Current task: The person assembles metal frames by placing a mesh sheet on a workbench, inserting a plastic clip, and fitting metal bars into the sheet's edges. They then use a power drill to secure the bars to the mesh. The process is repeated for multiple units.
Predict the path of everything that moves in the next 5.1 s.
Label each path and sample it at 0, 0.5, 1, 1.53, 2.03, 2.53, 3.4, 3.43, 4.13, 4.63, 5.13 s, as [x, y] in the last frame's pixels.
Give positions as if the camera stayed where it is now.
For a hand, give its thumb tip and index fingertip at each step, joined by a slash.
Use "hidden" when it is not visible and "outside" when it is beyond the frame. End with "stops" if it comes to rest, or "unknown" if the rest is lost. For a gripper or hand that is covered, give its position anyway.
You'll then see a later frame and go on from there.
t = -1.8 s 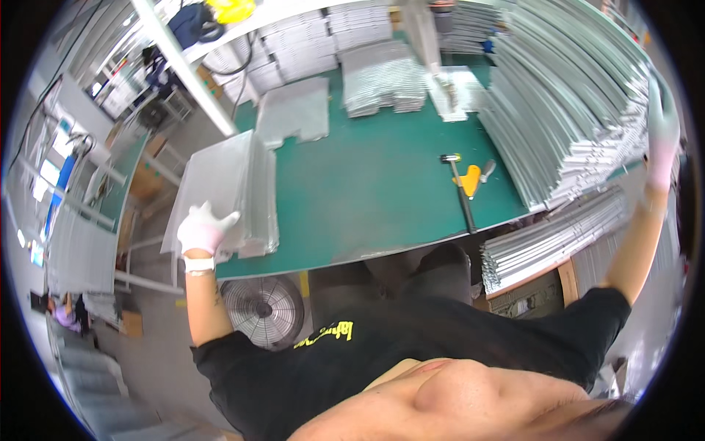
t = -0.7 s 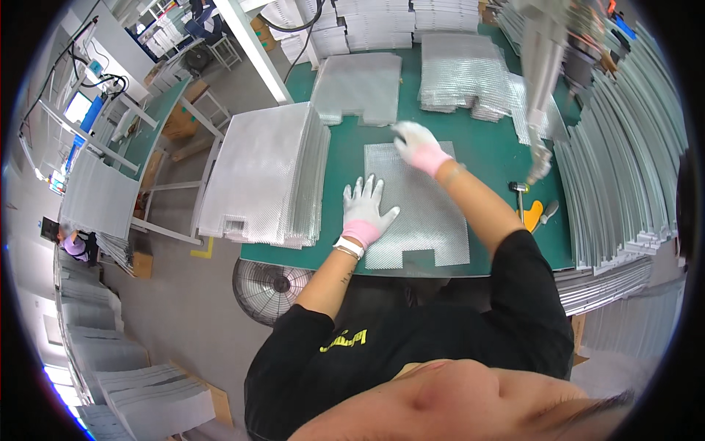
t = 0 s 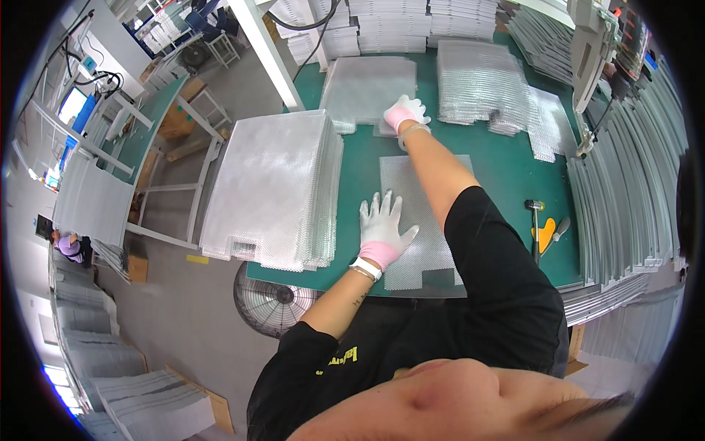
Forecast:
notched metal mesh sheet: [369, 90] [369, 90] [371, 90] [365, 93] [380, 79] [423, 211] [429, 218] stops
right hand: [394, 112]/[403, 104] [388, 115]/[412, 106] [391, 113]/[411, 103] [393, 94]/[411, 82] [434, 69]/[437, 40] [469, 261]/[479, 234] [466, 251]/[475, 227] [466, 251]/[475, 227] [509, 170]/[511, 165] [505, 106]/[522, 101] [536, 61]/[540, 45]

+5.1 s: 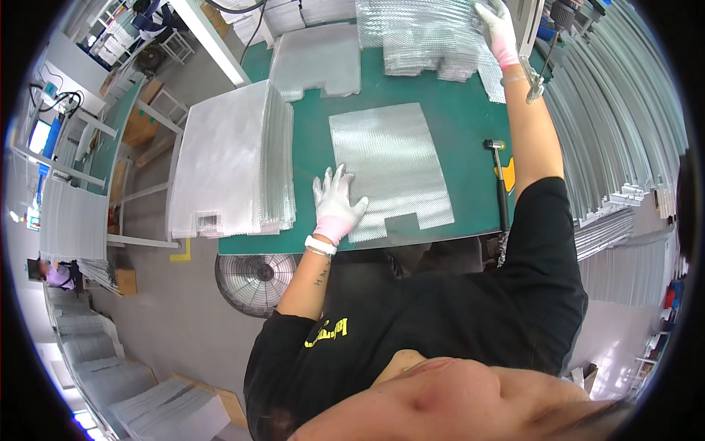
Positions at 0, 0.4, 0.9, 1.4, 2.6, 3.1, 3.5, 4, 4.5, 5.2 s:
notched corrugated mesh sheet: [424, 20] [382, 122] [387, 165] [387, 168] [387, 167] [387, 167] hidden hidden hidden hidden
notched metal mesh sheet: [316, 60] [316, 60] [316, 60] [316, 60] [303, 22] [387, 150] [390, 161] [384, 166] stops
shiny notched mesh sheet: [498, 69] [498, 69] [498, 69] [498, 69] [498, 69] [498, 69] [498, 69] [498, 69] [498, 69] [510, 61]
left hand: [364, 200]/[351, 175] [343, 191]/[334, 170] [360, 199]/[329, 176] [359, 201]/[329, 177] [365, 205]/[351, 177] [334, 218]/[323, 186] [364, 216]/[338, 197] [358, 214]/[335, 196] [355, 219]/[343, 190] [354, 222]/[345, 195]
right hand: [475, 4]/outside [453, 150]/[465, 117] [427, 181]/[443, 141] [426, 184]/[435, 158] [330, 17]/outside [456, 172]/[461, 143] [439, 194]/[450, 164] [428, 197]/[437, 169] [456, 150]/[459, 136] [489, 72]/[505, 71]

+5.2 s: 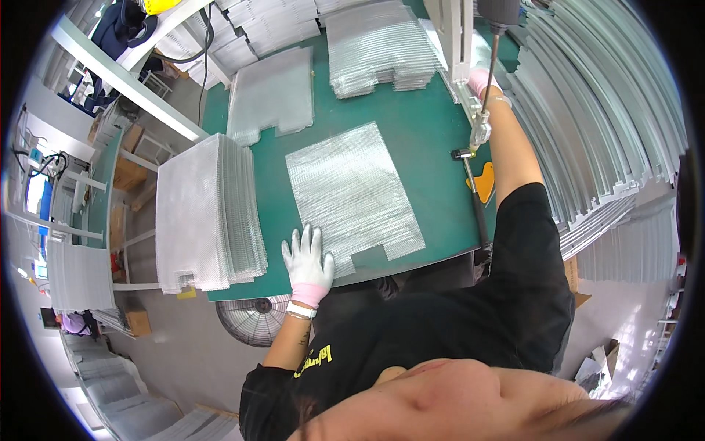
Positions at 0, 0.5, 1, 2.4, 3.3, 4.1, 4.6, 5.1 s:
shiny notched mesh sheet: [476, 53] [477, 63] [314, 191] [367, 197] stops
left hand: [328, 256]/[316, 230] [329, 251]/[317, 225] [328, 247]/[311, 220] [318, 236]/[305, 212] [278, 238]/[266, 216] [276, 236]/[264, 215] [283, 237]/[270, 216] [294, 239]/[280, 216]
right hand: [456, 69]/[475, 64] [472, 39]/[505, 39] [388, 259]/[395, 227] [461, 291]/[464, 278] [514, 298]/[516, 301] [490, 321]/[497, 304] [483, 321]/[488, 310] [493, 321]/[501, 316]

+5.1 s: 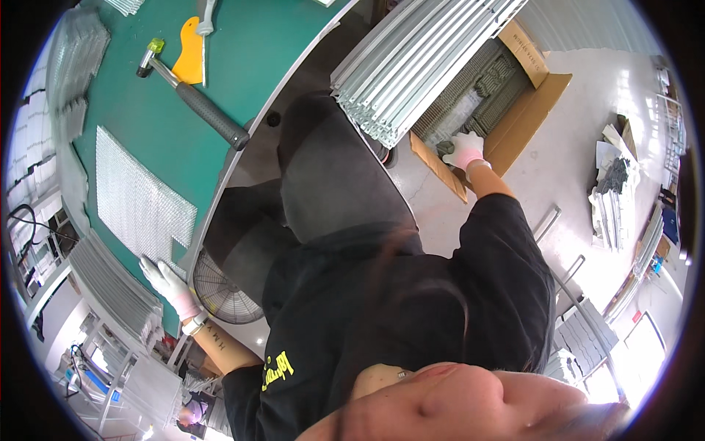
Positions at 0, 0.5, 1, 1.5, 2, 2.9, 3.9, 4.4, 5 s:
shiny notched mesh sheet: [141, 201] [145, 204] [158, 216] [159, 213] [166, 212] [166, 212] [166, 212] [183, 216] [169, 223]
bunch of gray-green plastic clips: [447, 149] [400, 173] outside outside [131, 33] stops
gray-green plastic clip: hidden hidden hidden hidden hidden [180, 325] [180, 320] [201, 303] [180, 319]
left hand: [159, 262]/[141, 255] [172, 254]/[147, 247] [195, 260]/[166, 253] [196, 261]/[164, 256] [245, 299]/[247, 288] [222, 263]/[231, 247] [243, 304]/[252, 277] [234, 234]/[199, 204] [215, 228]/[191, 198]
right hand: [449, 158]/[456, 144] [396, 202]/[402, 143] [154, 6]/outside outside [121, 38]/[112, 19] [234, 234]/[248, 229] [241, 244]/[252, 243] [265, 201]/[264, 201] [239, 222]/[248, 225]

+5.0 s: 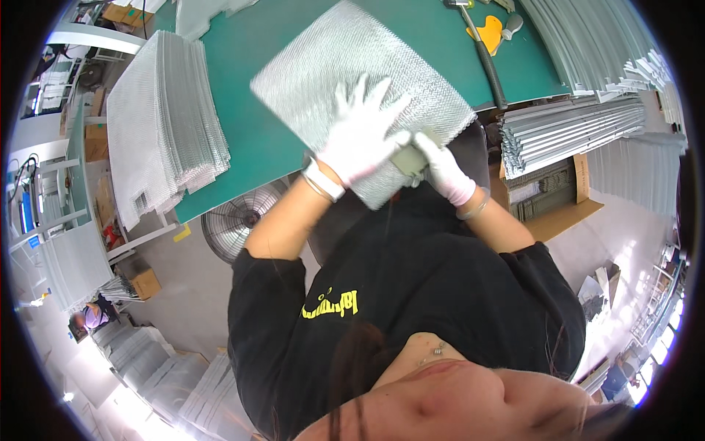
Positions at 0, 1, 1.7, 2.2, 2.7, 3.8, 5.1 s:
shiny notched mesh sheet: [361, 94] [359, 51] [359, 51] [359, 51] [359, 51] [342, 32] [355, 29]
gray-green plastic clip: [411, 159] [465, 126] [465, 126] [465, 126] [465, 126] [350, 84] [357, 84]
bendable metal frame bar: hidden [570, 151] [513, 162] [498, 203] [454, 193] [461, 185] [456, 187]
left hand: [402, 134]/[405, 97] [369, 148]/[373, 112] [454, 204]/[453, 163] [141, 252]/[187, 217] [286, 165]/[249, 148] [409, 61]/[417, 57] [421, 64]/[427, 60]
right hand: [413, 147]/[404, 157] [530, 160]/[537, 167] [499, 155]/[495, 164] [623, 159]/[616, 147] [477, 8]/[463, 16] [453, 121]/[445, 92] [448, 141]/[447, 106]

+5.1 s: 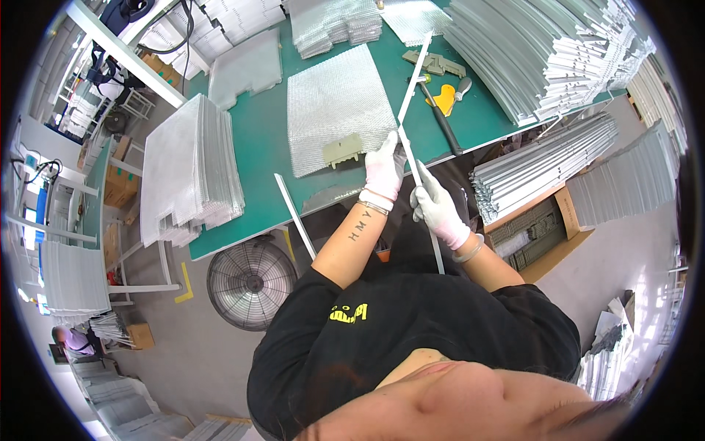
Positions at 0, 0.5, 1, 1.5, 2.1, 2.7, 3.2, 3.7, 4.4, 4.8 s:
shiny notched mesh sheet: [339, 108] [333, 108] [338, 115] [339, 117] [295, 95] [215, 4] outside outside [333, 43] [348, 97]
gray-green plastic clip: [343, 149] [339, 150] [352, 156] [350, 155] [340, 188] [260, 123] [330, 77] [353, 72] [358, 133] [363, 157]
bendable metal frame bar: [431, 229] [433, 230] [442, 217] [441, 218] [447, 218] [314, 218] [371, 161] [358, 163] [359, 161] [366, 164]
left hand: [391, 133]/[397, 130] [387, 132]/[392, 129] [356, 180]/[365, 170] [291, 176]/[289, 155] [254, 235]/[242, 212] [188, 182]/[163, 175] [232, 120]/[210, 101] [271, 103]/[258, 87] [270, 110]/[258, 89] [303, 144]/[290, 127]
right hand: [417, 190]/[415, 164] [413, 177]/[409, 157] [389, 129]/[390, 135] [397, 132]/[395, 134] [413, 144]/[388, 116] [378, 71]/[367, 34] [417, 53]/[414, 33] [435, 54]/[432, 36] [431, 51]/[424, 32] [418, 101]/[414, 87]

